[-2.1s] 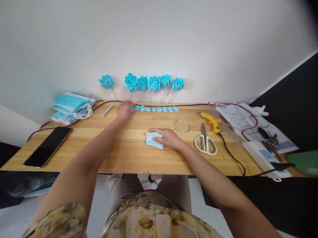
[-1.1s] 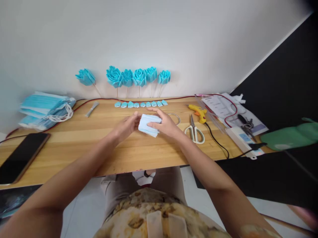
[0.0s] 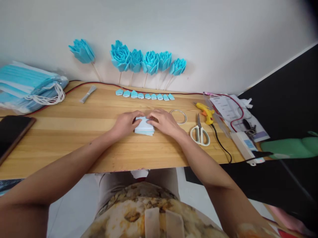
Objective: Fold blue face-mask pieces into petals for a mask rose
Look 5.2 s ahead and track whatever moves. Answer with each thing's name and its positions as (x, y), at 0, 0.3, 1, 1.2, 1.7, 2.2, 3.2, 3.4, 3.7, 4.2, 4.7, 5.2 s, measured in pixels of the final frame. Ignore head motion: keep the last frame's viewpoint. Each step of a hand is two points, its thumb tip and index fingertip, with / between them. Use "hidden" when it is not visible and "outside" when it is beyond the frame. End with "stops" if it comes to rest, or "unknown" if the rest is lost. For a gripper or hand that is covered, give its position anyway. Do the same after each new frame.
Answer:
single light blue mask piece: hidden (142, 122) (141, 107) (145, 108) (142, 111) (143, 112) (146, 112) (147, 109) (142, 109) (142, 115) (144, 113) (145, 112)
thin white tape roll: (178, 116) (178, 116) (178, 116) (178, 116) (178, 116) (178, 116) (178, 116) (178, 116) (178, 116) (178, 118) (162, 126) (157, 131)
left hand: (140, 120)/(144, 117) (143, 121)/(145, 119) (144, 104)/(140, 112) (148, 105)/(143, 113) (147, 114)/(144, 117) (147, 116)/(145, 116) (144, 116)/(146, 104) (146, 114)/(145, 102) (144, 113)/(140, 119) (145, 116)/(140, 119) (147, 122)/(156, 114) (149, 135)/(151, 136)
right hand: (148, 121)/(147, 120) (149, 122)/(148, 122) (155, 113)/(154, 103) (153, 114)/(149, 110) (151, 115)/(149, 114) (152, 115)/(153, 115) (148, 120)/(145, 106) (148, 119)/(146, 105) (150, 116)/(147, 103) (180, 122)/(178, 117) (175, 128)/(174, 129) (169, 125)/(166, 125)

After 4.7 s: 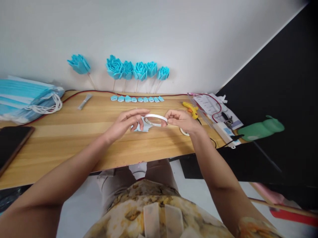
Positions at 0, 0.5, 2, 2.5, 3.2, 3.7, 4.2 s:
thin white tape roll: (156, 120) (151, 124) (151, 119) (151, 118) (151, 118) (148, 111) (148, 106)
white-handled scissors: (184, 130) hidden hidden hidden hidden hidden (186, 123)
left hand: (143, 117)/(150, 112) (146, 127)/(148, 129) (142, 122)/(143, 127) (142, 121)/(143, 127) (142, 119)/(139, 127) (134, 111)/(137, 123) (136, 111)/(141, 116)
right hand: (166, 121)/(165, 122) (161, 118)/(159, 120) (164, 108)/(158, 114) (165, 107)/(161, 114) (163, 109)/(161, 117) (168, 112)/(165, 112) (186, 126)/(187, 121)

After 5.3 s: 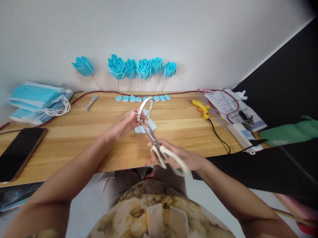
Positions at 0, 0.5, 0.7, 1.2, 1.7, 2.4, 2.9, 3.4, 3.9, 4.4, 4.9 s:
thin white tape roll: (146, 109) (148, 110) (149, 110) (150, 113) (153, 115) (146, 111) (150, 114) (150, 114) (152, 113) (153, 114) (148, 111)
white-handled scissors: (159, 147) (156, 138) (153, 132) (156, 132) (157, 134) (163, 138) (159, 133) (158, 132) (163, 130) (160, 133) (150, 150)
left hand: (133, 112)/(144, 119) (135, 117)/(145, 120) (138, 119)/(145, 120) (142, 123)/(146, 122) (143, 120)/(144, 125) (140, 113)/(143, 123) (142, 119)/(145, 124) (143, 120)/(146, 124) (143, 121)/(147, 123) (145, 121)/(146, 127) (143, 113)/(141, 120)
right hand: (171, 162)/(148, 146) (164, 145)/(144, 138) (161, 138)/(142, 134) (162, 135)/(143, 133) (160, 140)/(143, 138) (169, 144)/(153, 140) (165, 137)/(150, 137) (162, 133)/(148, 135) (170, 129)/(151, 134) (163, 133)/(148, 136) (150, 161)/(137, 150)

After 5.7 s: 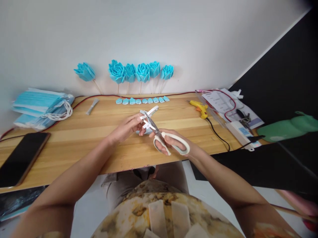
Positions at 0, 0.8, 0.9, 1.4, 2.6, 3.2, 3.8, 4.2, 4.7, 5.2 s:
white-handled scissors: (160, 135) (162, 132) (161, 133) (161, 134) (162, 138) (163, 136) (168, 137) (166, 138) (162, 139) (159, 138)
right hand: (165, 136)/(151, 138) (165, 130)/(148, 134) (167, 130)/(148, 134) (161, 136)/(146, 138) (167, 141)/(150, 140) (166, 136)/(149, 137) (171, 135)/(155, 139) (171, 142)/(153, 138) (164, 144)/(150, 140) (156, 142)/(148, 140)

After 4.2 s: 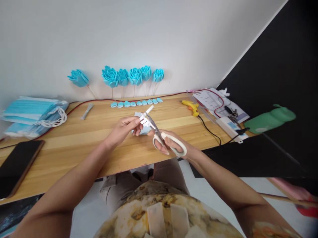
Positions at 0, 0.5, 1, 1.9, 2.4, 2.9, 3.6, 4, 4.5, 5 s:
thin white tape roll: (147, 113) (145, 112) (143, 114) (146, 116) (144, 113) (144, 113) (147, 117) (140, 123) (136, 119) (126, 111)
white-handled scissors: (160, 136) (156, 136) (154, 136) (161, 137) (157, 135) (154, 137) (160, 136) (160, 143) (162, 140) (161, 155)
left hand: (141, 120)/(141, 129) (137, 119)/(141, 127) (139, 122)/(145, 125) (141, 125)/(141, 134) (141, 124)/(140, 133) (138, 119)/(144, 123) (143, 126)/(151, 127) (141, 130)/(149, 126) (138, 116)/(140, 121) (131, 108)/(133, 113)
right hand: (164, 138)/(148, 136) (158, 141)/(145, 139) (151, 140)/(144, 140) (163, 139)/(149, 141) (157, 135)/(146, 137) (147, 144)/(144, 135) (164, 142)/(147, 139) (160, 153)/(146, 145) (160, 150)/(149, 142) (164, 162)/(153, 149)

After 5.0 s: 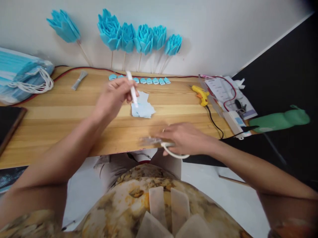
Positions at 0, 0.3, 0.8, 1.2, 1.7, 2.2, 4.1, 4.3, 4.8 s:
thin white tape roll: (132, 89) (130, 87) (132, 85) (129, 85) (133, 89) (135, 90) hidden (188, 100) (188, 100)
white-handled scissors: (163, 144) (178, 124) (161, 109) (151, 103) (154, 103) (155, 103) (217, 129) (217, 130) (204, 129)
left hand: (139, 86)/(140, 94) (134, 79)/(136, 86) (131, 80)/(132, 81) (136, 87)/(136, 83) (141, 93)/(141, 89) (142, 94)/(142, 92) unknown
right hand: (166, 152)/(156, 137) (174, 143)/(162, 120) (158, 111)/(150, 108) (144, 102)/(139, 95) (147, 100)/(142, 99) (147, 101)/(146, 106) (217, 137)/(221, 126) (215, 137)/(216, 127) (207, 134)/(202, 124)

